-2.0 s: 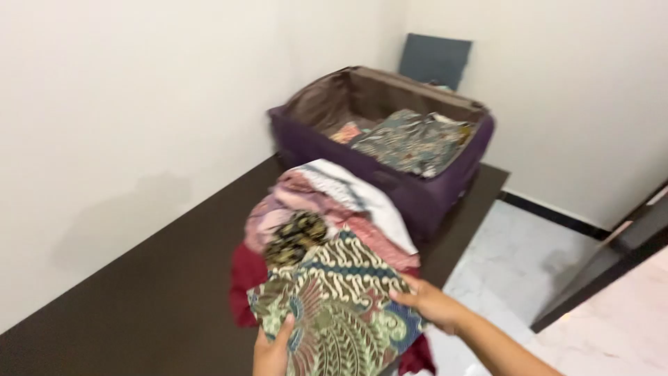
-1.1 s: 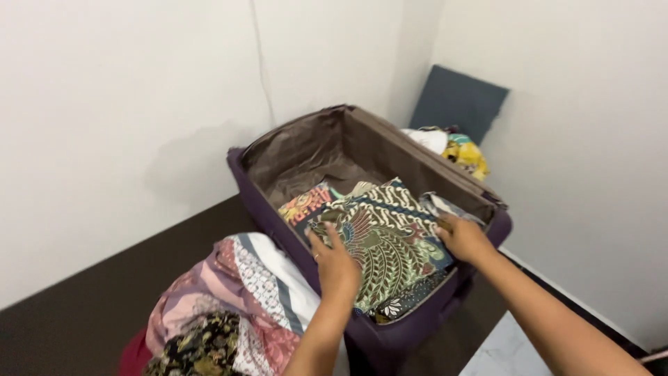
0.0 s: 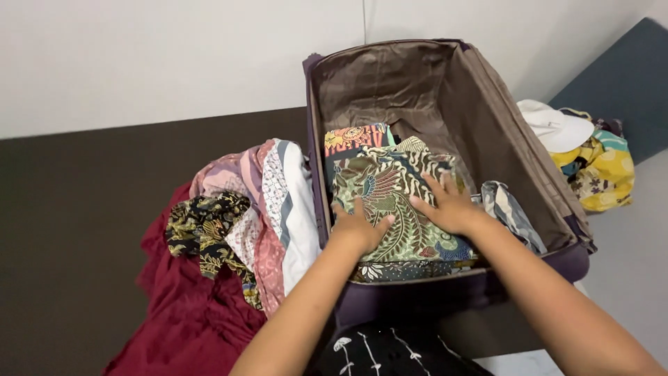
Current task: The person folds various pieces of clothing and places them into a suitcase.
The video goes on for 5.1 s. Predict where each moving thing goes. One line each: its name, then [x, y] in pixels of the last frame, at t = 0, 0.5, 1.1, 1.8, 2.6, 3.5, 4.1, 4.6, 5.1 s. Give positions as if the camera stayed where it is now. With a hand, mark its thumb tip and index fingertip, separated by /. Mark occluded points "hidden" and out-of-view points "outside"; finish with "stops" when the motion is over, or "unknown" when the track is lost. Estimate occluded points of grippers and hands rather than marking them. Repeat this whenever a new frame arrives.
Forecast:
folded green batik cloth: [401, 207] [401, 211] [393, 179] [431, 186] [417, 107] [446, 156] [452, 159] [441, 169] [440, 147]
left hand: [393, 214]/[356, 191] [358, 226]/[350, 210] [319, 196]/[314, 232] [401, 201]/[400, 197] [342, 86]/[352, 92] [450, 152]/[402, 135] [436, 161]/[424, 135] [441, 178]/[416, 158] [392, 162]/[374, 147]
right hand: [409, 204]/[423, 173] [383, 289]/[372, 230] [415, 227]/[393, 200] [508, 196]/[453, 207] [469, 111]/[475, 106] [476, 157]/[468, 129] [430, 163]/[431, 138] [432, 175]/[436, 153] [409, 171]/[414, 146]

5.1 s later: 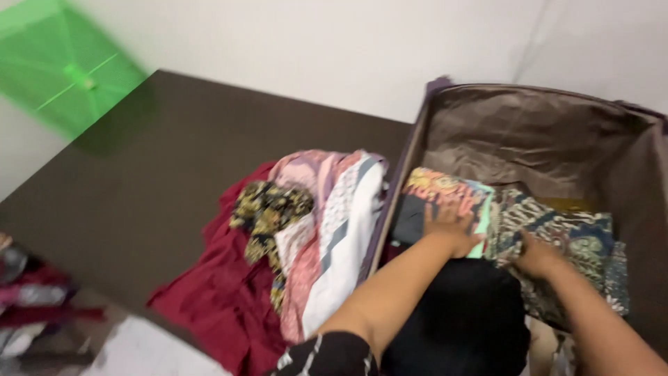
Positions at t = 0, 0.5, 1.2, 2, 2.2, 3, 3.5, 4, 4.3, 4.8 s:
folded green batik cloth: [553, 251] [504, 268] hidden hidden hidden hidden hidden hidden hidden hidden
black and gold batik garment: [269, 217] [241, 207] [287, 219] [145, 182] [143, 176] [179, 191] [138, 154] [91, 164] [135, 159] [145, 150]
left hand: [483, 235]/[472, 208] [246, 242]/[211, 228] [179, 291]/[187, 285] [68, 130]/[105, 138] [50, 94]/[71, 98] [147, 170]/[148, 165] [69, 88]/[72, 97] [26, 159]/[54, 131] [113, 135]/[115, 135] [103, 118]/[106, 117]
right hand: [499, 253]/[521, 229] [308, 273]/[300, 246] [285, 207]/[298, 198] [135, 224]/[149, 173] [178, 192]/[202, 192] [202, 232]/[222, 237] [216, 162]/[222, 149] [132, 158]/[142, 140] [151, 104]/[163, 97] [127, 188]/[150, 169]

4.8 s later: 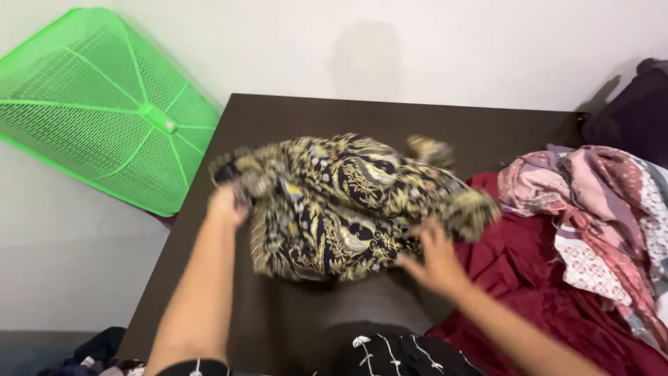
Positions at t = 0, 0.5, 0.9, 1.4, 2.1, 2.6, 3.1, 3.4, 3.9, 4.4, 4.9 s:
black and gold batik garment: [344, 207] [340, 226] [350, 212] [350, 214] [334, 219] [328, 228] [335, 214] [329, 219] [332, 220] [333, 215] [334, 208]
left hand: [237, 180]/[239, 179] [228, 236]/[231, 244] [233, 247]/[254, 242] [293, 231]/[266, 221] [187, 233]/[190, 239] [219, 264]/[215, 267] [192, 249]/[194, 247] [188, 250]/[186, 251] [201, 241]/[203, 247] [211, 249]/[210, 251] [186, 225]/[186, 231]
right hand: [399, 260]/[412, 229] [436, 269]/[426, 269] [450, 245]/[464, 246] [443, 247]/[444, 230] [437, 289]/[433, 283] [423, 302]/[405, 289] [471, 232]/[468, 217] [446, 257]/[441, 248] [443, 229]/[438, 217] [432, 260]/[428, 243] [474, 221]/[471, 213]

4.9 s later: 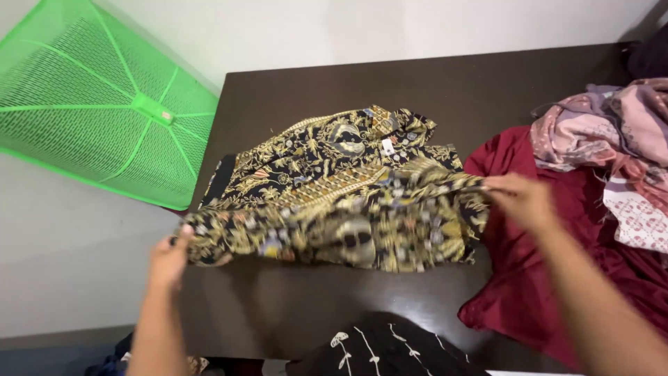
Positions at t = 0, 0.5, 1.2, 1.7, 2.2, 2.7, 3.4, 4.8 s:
black and gold batik garment: [336, 198] [337, 77] [345, 136] [356, 173] [347, 173] [351, 175] [349, 184] [354, 172]
left hand: [190, 231]/[193, 236] [111, 28]/[111, 33] [205, 207]/[202, 203] [214, 261]/[227, 256] [257, 257]/[247, 234] [250, 254]/[232, 246] [378, 279]/[379, 251] [341, 204]/[330, 191]
right hand: [490, 196]/[485, 188] outside/[599, 0] [503, 213]/[495, 201] [528, 257]/[538, 234] [461, 231]/[482, 216] [477, 236]/[488, 229] [489, 211]/[496, 213] [443, 208]/[451, 187]

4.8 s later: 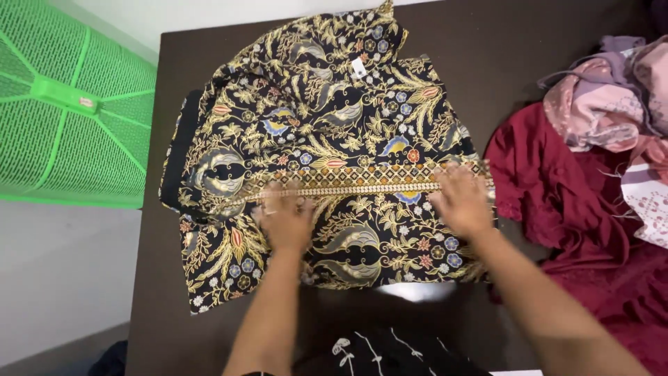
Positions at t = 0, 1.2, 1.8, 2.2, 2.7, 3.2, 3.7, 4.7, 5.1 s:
black and gold batik garment: [322, 162] [330, 165] [320, 165] [332, 171] [321, 185] [323, 186] [326, 182] [321, 153] [319, 155]
left hand: [310, 203]/[296, 186] [391, 260]/[389, 231] [329, 232]/[313, 212] [362, 258]/[354, 230] [189, 276]/[172, 278] [195, 291]/[179, 291] [217, 273]/[181, 274] [184, 207]/[170, 215] [180, 241]/[179, 246]
right hand: [428, 196]/[435, 169] [483, 232]/[498, 233] [461, 224]/[479, 199] [398, 258]/[399, 227] [454, 236]/[469, 208] [472, 239]/[478, 218] [477, 280]/[469, 264] [477, 199]/[481, 200] [487, 200]/[495, 204]

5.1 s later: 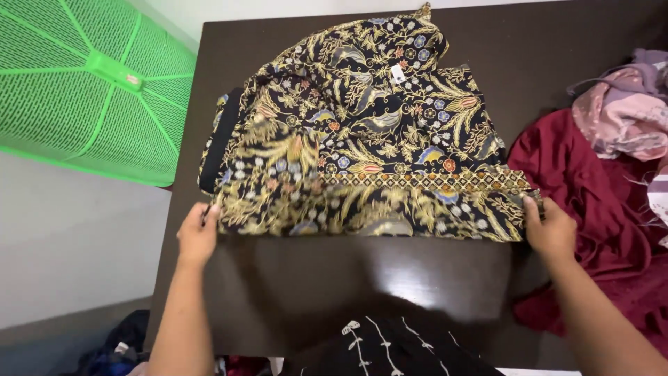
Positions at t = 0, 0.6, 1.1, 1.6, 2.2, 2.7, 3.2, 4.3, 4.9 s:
black and gold batik garment: [360, 138] [364, 176] [366, 176] [363, 174] [368, 178] [370, 178] [371, 173] [372, 178] [366, 178]
left hand: [218, 208]/[215, 213] [240, 243]/[234, 242] [284, 240]/[278, 237] [341, 257]/[341, 230] [246, 248]/[229, 245] [378, 276]/[382, 246] [406, 285]/[421, 263] [262, 256]/[243, 237] [261, 259]/[238, 238]
right hand: [527, 200]/[533, 206] [535, 234]/[547, 246] [510, 236]/[528, 227] [505, 240]/[521, 216] [530, 249]/[537, 244] [545, 246]/[553, 250] [516, 248]/[522, 236] [505, 238]/[528, 215] [427, 231]/[434, 212]

